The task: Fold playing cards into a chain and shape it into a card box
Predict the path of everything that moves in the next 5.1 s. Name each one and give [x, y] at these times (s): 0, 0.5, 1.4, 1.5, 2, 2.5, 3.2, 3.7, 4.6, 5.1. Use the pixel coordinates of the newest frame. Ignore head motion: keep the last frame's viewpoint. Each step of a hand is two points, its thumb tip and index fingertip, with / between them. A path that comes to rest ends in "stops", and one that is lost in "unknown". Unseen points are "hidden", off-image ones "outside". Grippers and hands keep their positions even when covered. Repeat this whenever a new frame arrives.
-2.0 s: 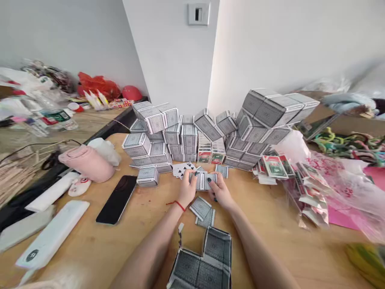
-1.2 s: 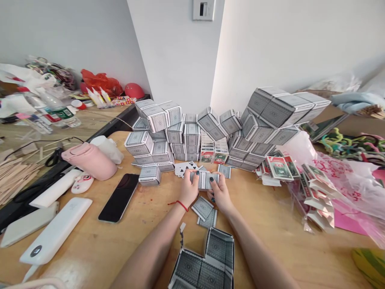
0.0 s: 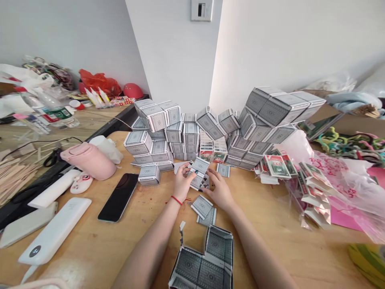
clubs playing card: [202, 181] [206, 181] [213, 172] [214, 172] [213, 174] [214, 174] [215, 174] [213, 175] stops
right hand: [204, 188]/[205, 173] [203, 190]/[205, 170] [218, 174]/[222, 173] [218, 174]/[221, 171] [222, 180]/[217, 181] [225, 183]/[216, 183] [225, 183]/[218, 184] [222, 183]/[215, 185] [223, 183]/[215, 185] [223, 185]/[217, 188]

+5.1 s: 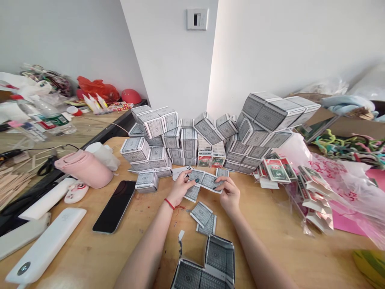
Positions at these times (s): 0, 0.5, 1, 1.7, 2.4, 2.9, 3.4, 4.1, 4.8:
chain of folded playing cards: [194, 185] [194, 193] [197, 191] [198, 192] [199, 193] [199, 195] [200, 191] [201, 188] [201, 187]
left hand: [197, 182]/[194, 171] [199, 186]/[196, 177] [199, 183]/[196, 177] [199, 184]/[196, 177] [201, 184]/[198, 178] [201, 185]/[199, 180] [200, 182]/[193, 174] [196, 178]/[194, 178] [196, 178]/[194, 177]
right hand: [223, 191]/[217, 194] [219, 191]/[218, 195] [215, 180]/[213, 182] [213, 181]/[214, 186] [211, 181]/[212, 186] [207, 184]/[208, 188] [210, 182]/[209, 184] stops

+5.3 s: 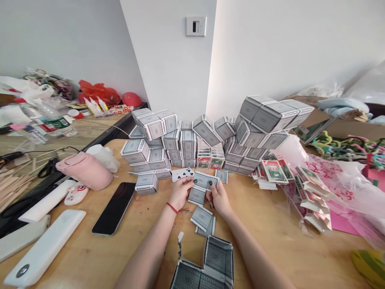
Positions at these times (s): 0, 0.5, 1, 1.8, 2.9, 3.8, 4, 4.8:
chain of folded playing cards: [201, 189] [201, 189] [202, 189] [200, 192] [195, 188] [198, 187] [198, 188] [193, 184]
left hand: [197, 183]/[195, 179] [198, 184]/[197, 182] [198, 183]/[196, 181] [198, 183]/[198, 185] [192, 178]/[193, 175] [193, 180]/[193, 182] [193, 180]/[193, 182] [186, 176]/[188, 178]
right hand: [211, 182]/[210, 186] [210, 183]/[211, 187] [209, 183]/[209, 186] [207, 186]/[205, 189] [206, 190]/[208, 179] [209, 184]/[211, 177] [208, 186]/[207, 181] [216, 179]/[215, 182]

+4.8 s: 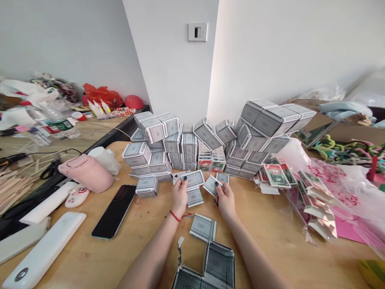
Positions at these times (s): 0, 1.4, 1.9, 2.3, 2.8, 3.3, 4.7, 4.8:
chain of folded playing cards: [194, 187] [198, 194] stops
left hand: [187, 180]/[189, 182] [196, 183]/[193, 189] [196, 184]/[192, 191] [197, 185]/[193, 191] [198, 186]/[198, 184] stops
right hand: [217, 183]/[216, 186] [213, 190]/[220, 176] [214, 189]/[219, 177] [215, 188]/[219, 178] [213, 189]/[217, 182] [213, 190]/[217, 186] stops

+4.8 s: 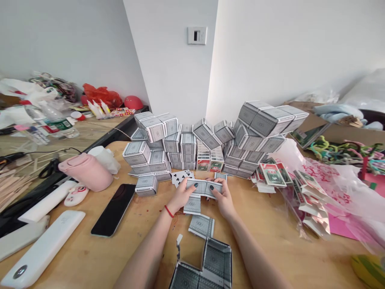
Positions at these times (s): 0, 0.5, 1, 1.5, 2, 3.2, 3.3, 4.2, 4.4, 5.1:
chain of folded playing cards: [199, 193] [199, 194] [199, 194] [200, 193] [199, 195] [200, 196] [199, 196] [206, 188] stops
left hand: [197, 186]/[196, 182] [197, 186]/[196, 182] [197, 186]/[196, 183] [197, 185]/[196, 181] [197, 187]/[196, 185] [198, 188]/[197, 186] [198, 188]/[197, 186] [190, 183]/[191, 175] [189, 184]/[191, 179] [182, 183]/[189, 175]

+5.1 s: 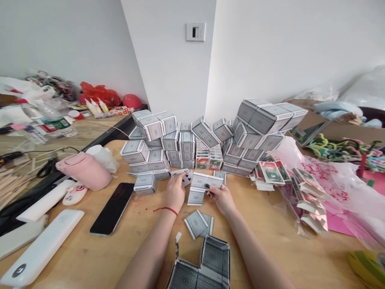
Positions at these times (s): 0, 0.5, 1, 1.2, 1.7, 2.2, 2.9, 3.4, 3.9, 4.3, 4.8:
chain of folded playing cards: [202, 187] [202, 189] [200, 190] [191, 179] [179, 173] [177, 173] [177, 174] [176, 174] [176, 174] [181, 176] [184, 177]
flat playing card: [187, 177] [189, 181] [200, 185] [204, 185] [209, 179] [203, 184] [202, 188] [200, 189] [199, 190] [200, 192] [203, 190]
left hand: [181, 182]/[188, 174] [192, 184]/[195, 180] [193, 183]/[193, 178] [181, 176]/[178, 173] [166, 177]/[165, 172] [165, 177]/[163, 172] [164, 178]/[163, 173] [164, 177]/[163, 173] [164, 177]/[162, 173] [167, 176]/[166, 173] [175, 173]/[171, 173]
right hand: [208, 187]/[210, 187] [210, 186]/[210, 189] [208, 185]/[213, 195] [213, 182]/[211, 182] [215, 182]/[216, 185] [210, 183]/[210, 187] [208, 188]/[208, 189] [207, 188]/[208, 192] [205, 191]/[205, 195] [205, 191]/[207, 197] [208, 188]/[204, 186]

